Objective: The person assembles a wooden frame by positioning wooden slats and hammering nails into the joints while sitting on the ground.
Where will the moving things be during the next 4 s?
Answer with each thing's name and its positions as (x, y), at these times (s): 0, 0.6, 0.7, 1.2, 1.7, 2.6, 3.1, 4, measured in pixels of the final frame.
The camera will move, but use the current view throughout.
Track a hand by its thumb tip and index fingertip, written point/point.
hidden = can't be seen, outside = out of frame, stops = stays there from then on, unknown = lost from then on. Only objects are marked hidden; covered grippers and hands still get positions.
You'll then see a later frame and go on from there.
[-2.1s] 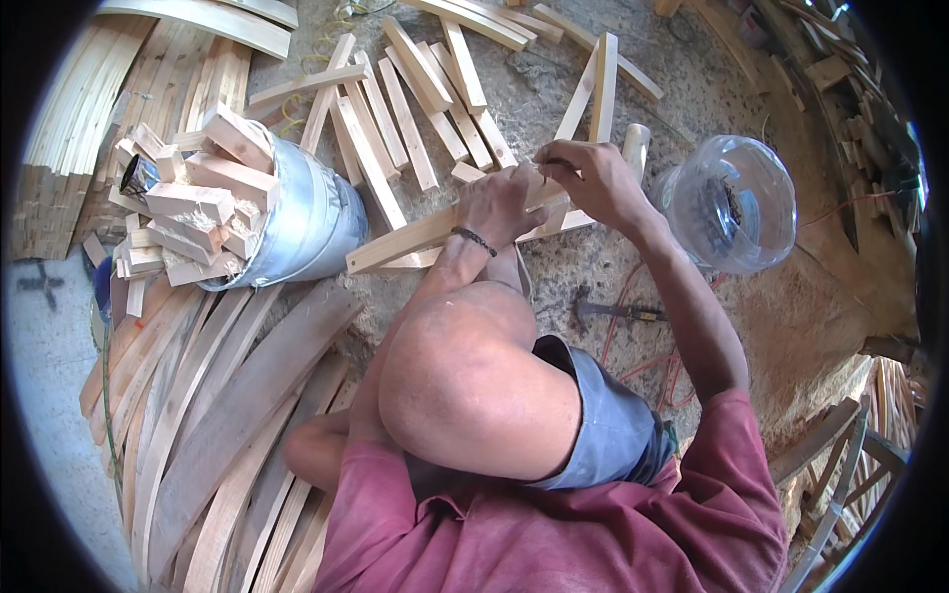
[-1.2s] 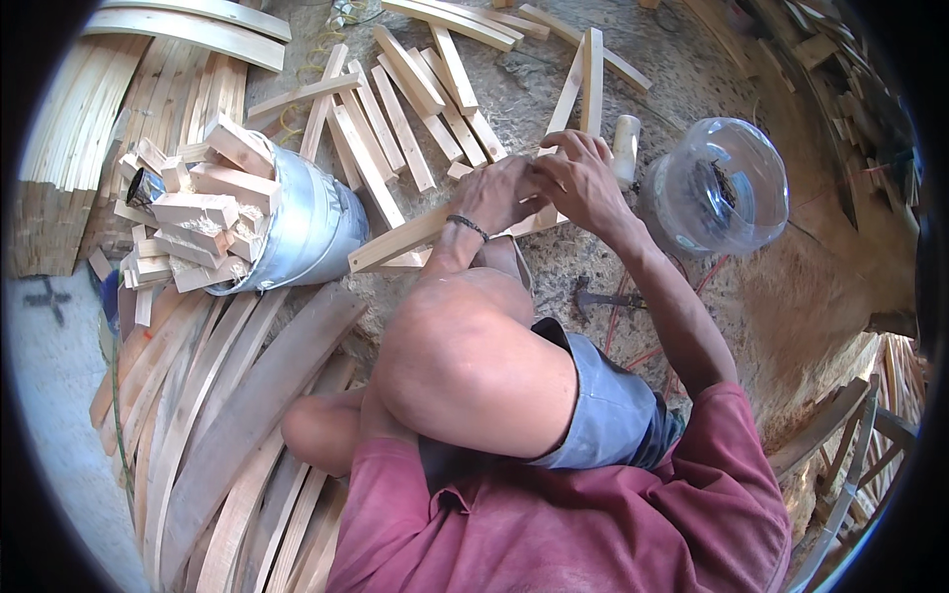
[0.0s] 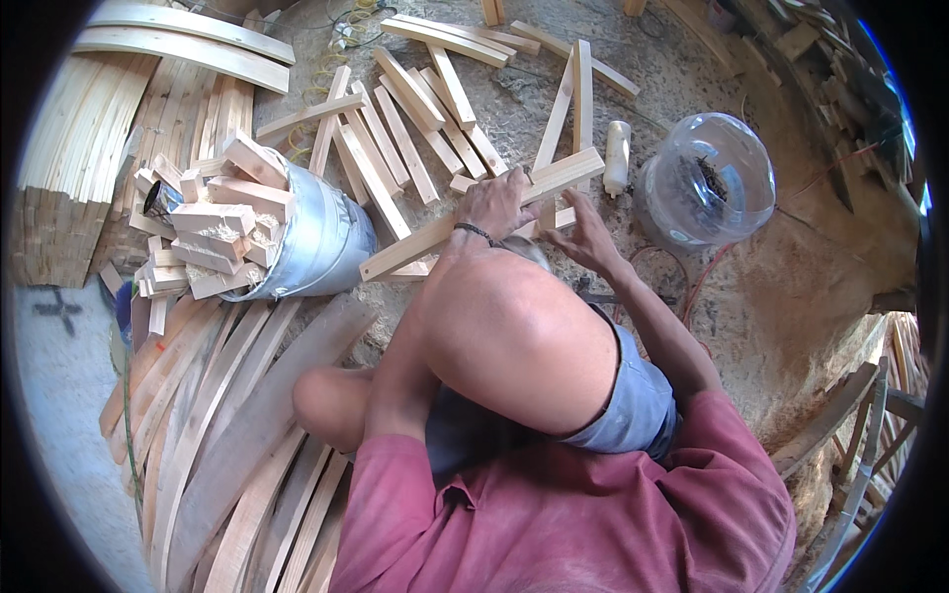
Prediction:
wooden frame: (445, 233) (512, 186) (500, 148) (427, 159) (460, 164) (446, 172) (482, 214) (467, 235)
left hand: (539, 207)/(516, 185) (524, 195)/(501, 173) (511, 165)/(474, 143) outside/(367, 18) outside (425, 105)/(404, 118) (477, 221)/(466, 196) (504, 226)/(481, 205)
right hand: (552, 223)/(562, 191) (512, 194)/(512, 168) (496, 176)/(493, 145) (410, 95)/(399, 58) (440, 359)/(400, 303) (445, 156)/(429, 127) (477, 229)/(475, 213) (506, 240)/(505, 203)

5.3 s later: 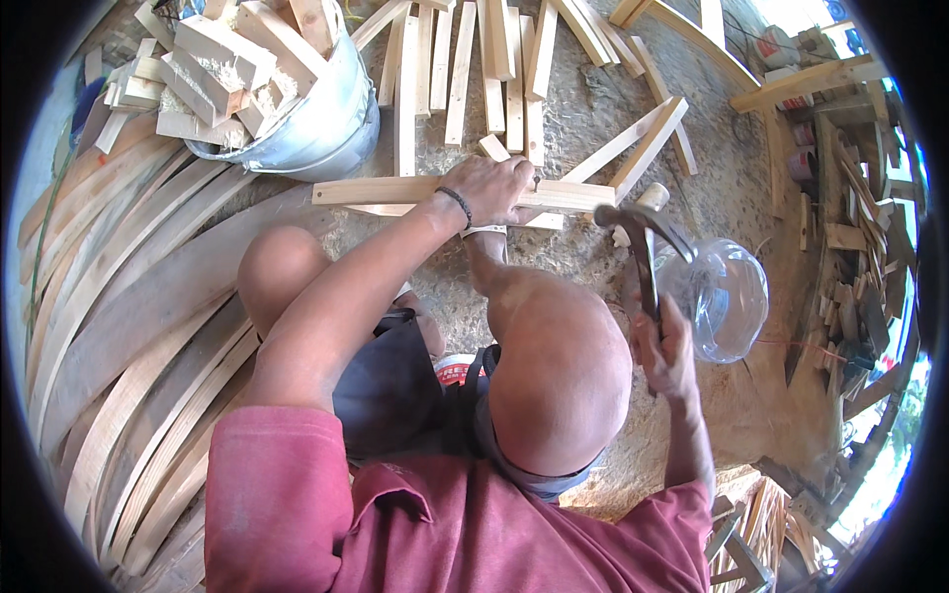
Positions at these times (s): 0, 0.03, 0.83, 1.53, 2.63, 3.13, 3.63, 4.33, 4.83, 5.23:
claw hammer: (645, 274) (642, 264) (801, 209) (590, 230) (655, 221) (598, 227) (627, 247) (640, 211) (609, 231) (863, 442)
left hand: (529, 219)/(519, 177) (528, 219)/(519, 178) (521, 232)/(513, 196) (543, 223)/(519, 186) (527, 220)/(519, 189) (519, 225)/(519, 184) (517, 220)/(512, 186) (524, 212)/(506, 183) (532, 217)/(520, 177) (520, 211)/(520, 182)
right hand: (639, 315)/(637, 299) (643, 308)/(639, 292) (681, 293)/(675, 252) (605, 265)/(610, 265) (638, 263)/(638, 260) (604, 272)/(606, 262) (615, 278)/(620, 271) (627, 239)/(628, 241) (601, 256)/(604, 263) (843, 421)/(818, 349)

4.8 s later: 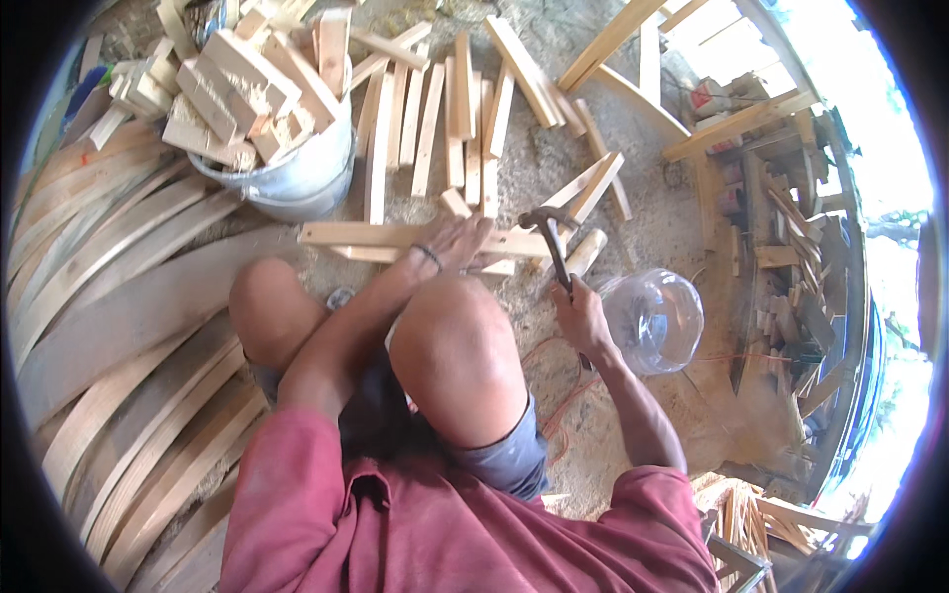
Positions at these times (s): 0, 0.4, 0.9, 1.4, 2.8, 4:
wooden frame: (415, 239) (413, 236) (413, 236) (407, 237) (420, 236) (481, 239)
claw hammer: (559, 267) (796, 355) (822, 317) (801, 267) (532, 349) (489, 390)
left hand: (493, 257)/(483, 223) (482, 253)/(482, 227) (479, 259)/(479, 232) (480, 257)/(477, 229) (496, 255)/(510, 228) (499, 252)/(506, 222)
right hand: (555, 284)/(558, 291) (769, 341)/(733, 299) (767, 297)/(743, 271) (755, 265)/(715, 262) (521, 368)/(525, 375) (480, 411)/(487, 419)

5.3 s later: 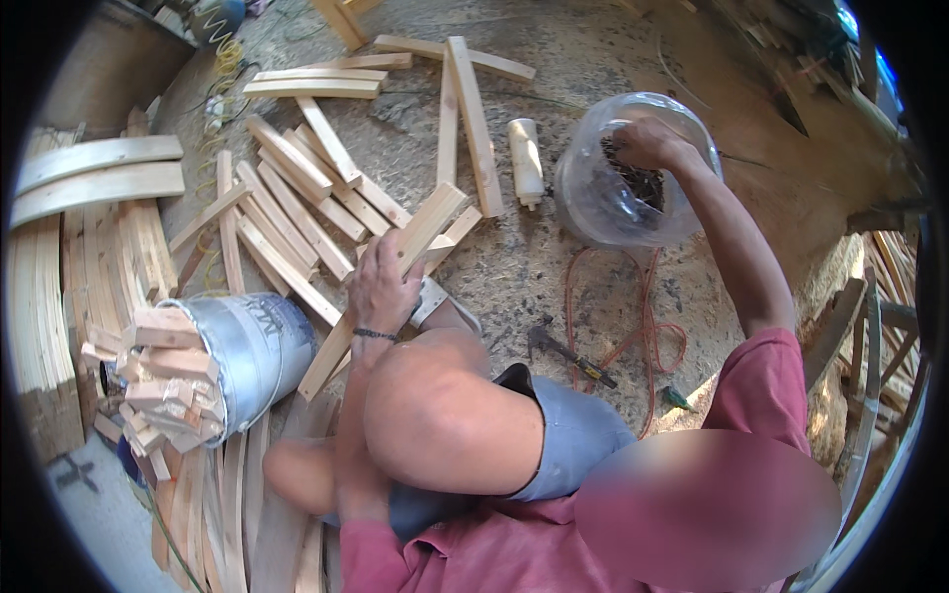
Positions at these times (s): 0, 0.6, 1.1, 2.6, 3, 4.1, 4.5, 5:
wooden frame: (408, 255) (396, 273) (387, 290) (387, 281) stops
claw hammer: (566, 354) (566, 354) (566, 354) hidden hidden (454, 258) (447, 267) (620, 177)
metal nail: hidden hidden (647, 155) (391, 256) (391, 256) (393, 254) stops
left hand: (419, 265)/(396, 231) (419, 266)/(396, 235) (442, 271)/(424, 241) (377, 275)/(373, 265) (378, 274)/(374, 264) (381, 274)/(377, 268) stops
right hand: (626, 152)/(620, 141) (628, 168)/(628, 169) (664, 158)/(660, 150) (592, 369)/(602, 356) (588, 366)/(596, 357) (476, 295)/(491, 288) (474, 294)/(493, 292) (511, 274)/(480, 276)

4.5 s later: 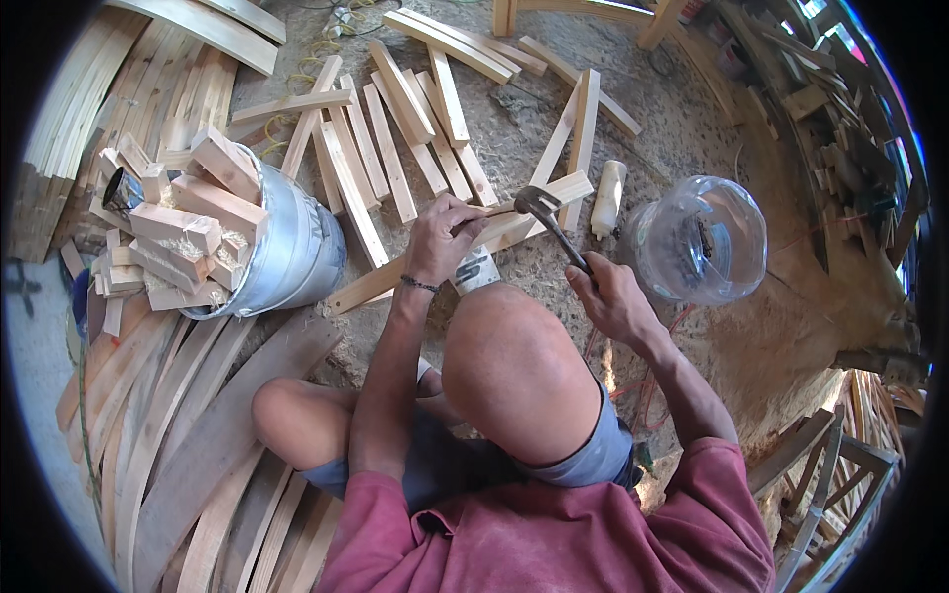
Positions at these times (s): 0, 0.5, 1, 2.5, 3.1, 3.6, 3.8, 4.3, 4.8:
claw hammer: (560, 240) (776, 202) (615, 158) (615, 161) (575, 244) (636, 290) (633, 289) (630, 286) (751, 272)
metal nail: (500, 213) (509, 212) (503, 209) (502, 210) (505, 207) (481, 212) (471, 214) (446, 219) (329, 292)
left hand: (481, 223)/(480, 216) (490, 222)/(488, 215) (486, 221)/(482, 214) (482, 220)/(480, 212) (486, 219)/(481, 218) (521, 238)/(528, 212) (520, 234)/(522, 209) (428, 233)/(422, 226) (323, 304)/(321, 296)
right hand: (574, 272)/(584, 279) (684, 239)/(646, 238) (610, 197)/(614, 226) (620, 200)/(610, 213) (573, 260)/(576, 275) (628, 304)/(626, 321) (625, 308)/(624, 325) (626, 313)/(617, 325) (735, 299)/(714, 301)

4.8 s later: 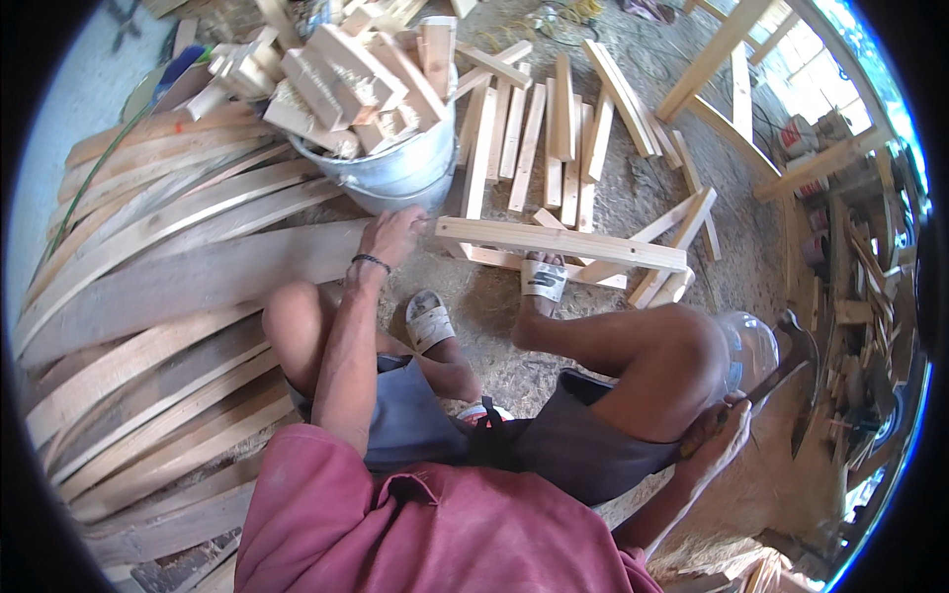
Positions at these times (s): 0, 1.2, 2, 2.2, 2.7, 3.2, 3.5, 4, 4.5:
claw hammer: (768, 382) (707, 377) (626, 350) (585, 326) (498, 251) (488, 255) stops
metal nail: (432, 218) (436, 232) (441, 232) stops
left hand: (420, 224)/(420, 217) (421, 250)/(425, 239) (416, 245)/(424, 237) (418, 241)/(423, 235) (420, 242)/(422, 235) (420, 246)/(424, 239) (420, 247)/(426, 235) (425, 245)/(428, 240) (418, 240)/(427, 231)
right hand: (746, 399)/(729, 396) (677, 407)/(680, 404) (608, 390)/(610, 386) (574, 363)/(574, 366) (498, 277)/(515, 295) (496, 283)/(505, 284) (490, 282)/(503, 286) (498, 301)/(497, 282) (494, 290)/(498, 282)

